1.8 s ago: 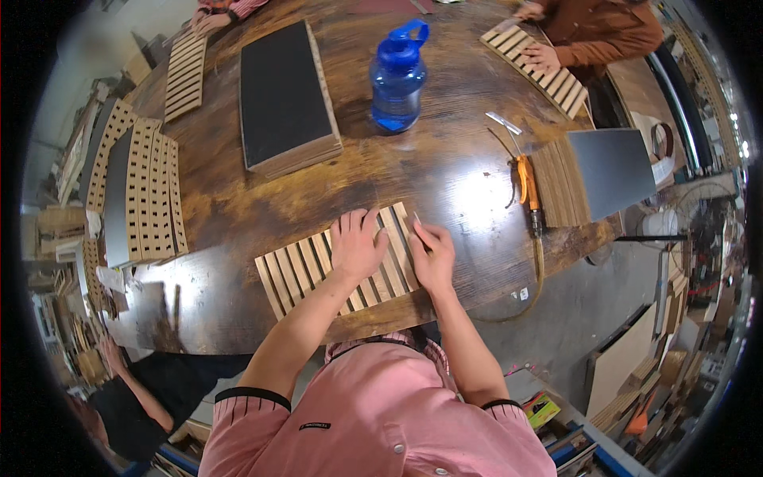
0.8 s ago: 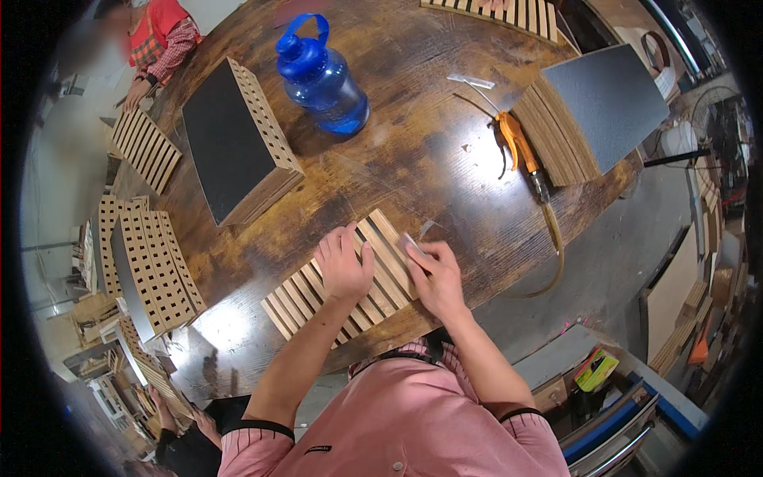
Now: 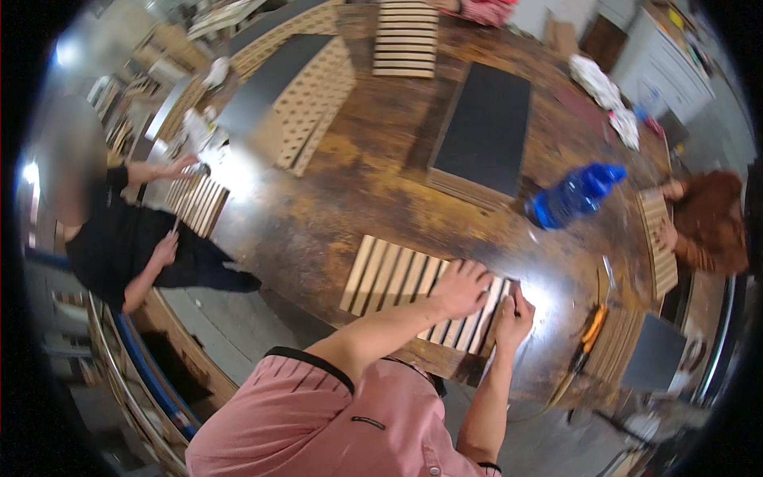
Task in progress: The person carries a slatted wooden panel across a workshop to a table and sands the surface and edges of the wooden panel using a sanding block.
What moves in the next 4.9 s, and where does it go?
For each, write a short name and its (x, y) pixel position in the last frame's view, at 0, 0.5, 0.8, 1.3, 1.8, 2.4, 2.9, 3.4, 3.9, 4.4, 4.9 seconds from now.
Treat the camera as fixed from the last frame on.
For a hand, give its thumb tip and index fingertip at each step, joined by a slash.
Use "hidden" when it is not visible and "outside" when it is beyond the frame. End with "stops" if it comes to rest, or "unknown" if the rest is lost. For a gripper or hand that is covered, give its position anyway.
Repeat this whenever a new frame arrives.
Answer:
slatted wooden panel: (417, 290) (414, 290) (417, 286) (420, 285) (421, 290) (418, 286) (415, 301) (424, 295) (424, 295) (436, 298) (431, 305)
small sanding block: (514, 290) (507, 300) (486, 327) (511, 276) (465, 375) (495, 352) (497, 352) (493, 352) (466, 351) (511, 322) (517, 334)
left hand: (483, 293)/(487, 274) (481, 293)/(483, 275) (482, 289)/(487, 268) (479, 289)/(486, 269) (475, 287)/(483, 267) (487, 287)/(500, 263) (487, 305)/(501, 290) (479, 334)/(487, 317) (458, 349)/(456, 343) (383, 269)/(376, 251) (368, 276)/(371, 251)
right hand: (509, 299)/(518, 286) (501, 307)/(509, 296) (481, 342)/(489, 332) (505, 286)/(512, 278) (461, 388)/(469, 379) (500, 360)/(504, 349) (503, 359)/(506, 347) (498, 360)/(500, 348) (459, 356)/(462, 346) (513, 325)/(513, 320) (516, 333)/(517, 326)

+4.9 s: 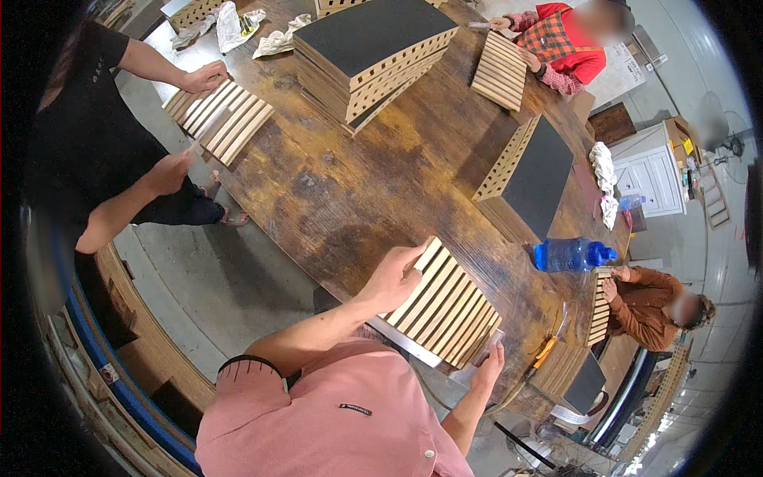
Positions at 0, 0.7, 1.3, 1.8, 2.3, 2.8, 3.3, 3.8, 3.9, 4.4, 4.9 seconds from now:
slatted wooden panel: (444, 305) (409, 272) (409, 271) (408, 264) (412, 269) (399, 256) (421, 271) (448, 300) (443, 307) (411, 358) (363, 419)
small sanding block: (492, 343) (457, 322) (469, 323) (432, 280) (359, 189) (346, 181) hidden hidden hidden (342, 302) (361, 401)
left hand: (416, 271)/(423, 247) (379, 215)/(382, 197) (376, 210)/(373, 204) (432, 278)/(434, 280) (368, 194)/(366, 200) (360, 198)/(356, 182) (416, 227)/(413, 201) (441, 255)/(430, 232) (429, 253)/(415, 237) (359, 313)/(363, 298) (364, 410)/(372, 401)
right hand: (493, 342)/(493, 337) (462, 321)/(461, 316) (472, 321)/(473, 316) (430, 288)/(437, 275) (452, 306)/(464, 301) (430, 306)/(445, 297) (452, 301)/(453, 285) (464, 346)/(473, 326) (463, 350)/(476, 335) (452, 393)/(460, 382) (341, 431)/(341, 427)

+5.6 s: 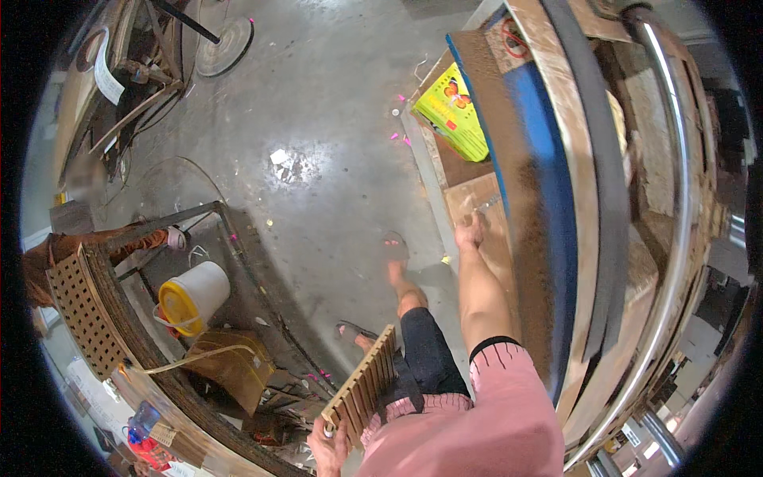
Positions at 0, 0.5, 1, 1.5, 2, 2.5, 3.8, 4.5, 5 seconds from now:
slatted wooden panel: (361, 384) (349, 375) (285, 394) outside outside outside outside (215, 464) (210, 463)
small sanding block: (328, 430) (314, 423) (267, 430) hidden outside outside outside outside outside
orange-handled claw hammer: (479, 210) (469, 228) (410, 267) (167, 322) (120, 427) hidden (156, 395) (153, 429) (153, 429)
left hand: (341, 424)/(332, 418) (328, 414)/(316, 403) (270, 430)/(258, 419) unknown
right hand: (456, 221)/(471, 215) (463, 230)/(463, 235) (411, 278)/(413, 282) (179, 359)/(184, 354) (126, 431)/(128, 430) outside (158, 398)/(149, 393) (175, 442)/(165, 435) (183, 438)/(171, 434)

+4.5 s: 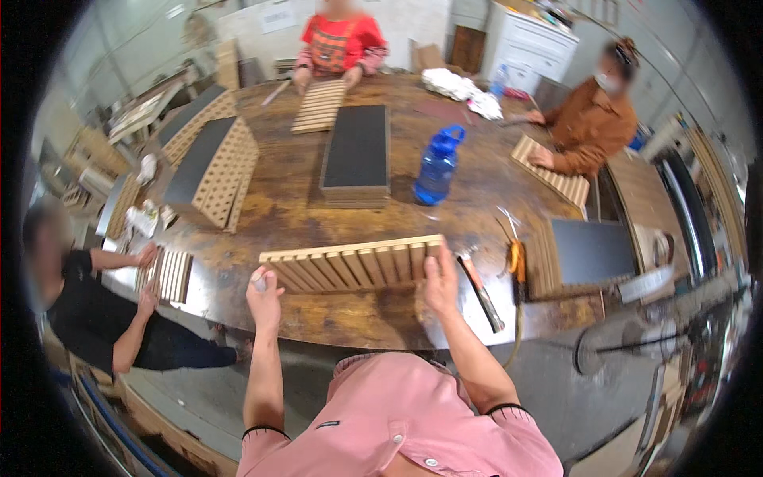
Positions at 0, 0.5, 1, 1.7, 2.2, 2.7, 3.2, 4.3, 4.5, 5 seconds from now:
slatted wooden panel: (352, 265) (361, 269) (337, 269) (323, 285) stops
small sanding block: (260, 284) (305, 271) (342, 298) (381, 322) stops
orange-handled claw hammer: (479, 290) (479, 290) (479, 290) (444, 294) (396, 288) (389, 283) (404, 285) (412, 294) (406, 283) (415, 292)
left hand: (273, 271)/(271, 267) (320, 260)/(320, 249) (376, 310)/(378, 296) (375, 325)/(372, 315) stops
right hand: (429, 260)/(437, 238) (423, 276)/(437, 258) (408, 302)/(413, 299) (446, 290)/(442, 286) (393, 287)/(392, 280) (388, 275)/(385, 272) (402, 283)/(399, 274) (393, 293)/(394, 289) (392, 284)/(393, 280) (396, 291)/(397, 286)

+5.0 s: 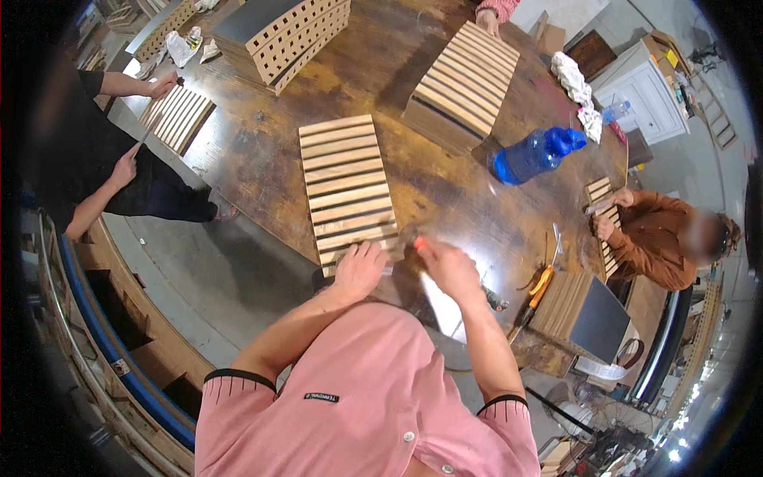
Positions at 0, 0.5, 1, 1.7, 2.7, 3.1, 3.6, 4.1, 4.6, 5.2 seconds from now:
slatted wooden panel: (347, 192) (350, 194) (356, 199) (399, 173) (363, 159) (356, 158) (354, 158) (337, 184) (336, 181) (355, 191)
small sanding block: (387, 268) (323, 227) (307, 205) (329, 210) (317, 211) (308, 209) (302, 201) (283, 172) (383, 237) (376, 254)
orange-handled claw hammer: (441, 260) (467, 275) (468, 276) (472, 279) (434, 246) (432, 246) (441, 246) (452, 270) (446, 270) (431, 263)
left hand: (378, 267)/(381, 257) (329, 223)/(325, 212) (321, 200)/(319, 198) (361, 211)/(355, 194) (342, 201)/(333, 189) (336, 197)/(324, 181) (326, 192)/(317, 182) (298, 170)/(289, 174) (378, 243)/(382, 224) (365, 270)/(369, 259)
right hand: (424, 250)/(425, 243) (454, 257)/(459, 242) (385, 215)/(390, 213) (452, 223)/(471, 209) (438, 234)/(446, 220) (436, 237)/(442, 225) (445, 231)/(453, 218) (451, 263)/(454, 253) (446, 259)/(445, 257) (405, 252)/(408, 249)

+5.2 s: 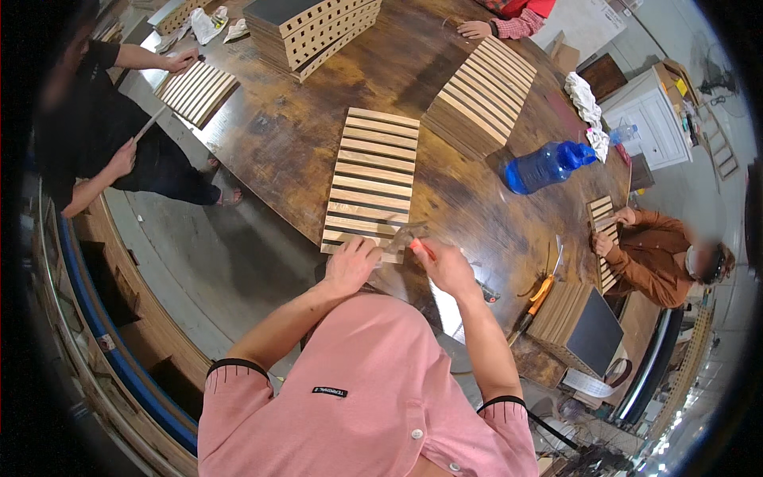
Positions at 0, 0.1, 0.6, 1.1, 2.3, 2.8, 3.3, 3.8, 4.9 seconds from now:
slatted wooden panel: (372, 182) (371, 182) (372, 184) (371, 182) (373, 185) (373, 185) (387, 196) (388, 195) (380, 173)
small sanding block: (385, 248) (383, 251) (377, 265) (376, 265) (392, 265) (336, 253) (350, 214) (342, 164) (327, 147)
orange-handled claw hammer: (439, 260) (438, 260) (443, 247) (437, 265) (464, 266) (464, 266) (462, 261) (505, 265) (505, 265)
left hand: (373, 262)/(377, 252) (372, 263)/(377, 252) (370, 264)/(376, 255) (370, 266)/(375, 258) (383, 270)/(393, 258) (338, 261)/(338, 247) (358, 217)/(355, 209) (355, 167)/(348, 164) (350, 140)/(356, 133)
right hand: (417, 247)/(418, 244) (412, 247)/(415, 245) (427, 231)/(426, 236) (416, 253)/(419, 250) (425, 275)/(429, 263) (410, 274)/(414, 263) (458, 264)/(468, 253) (442, 219)/(455, 206) (402, 233)/(425, 203)

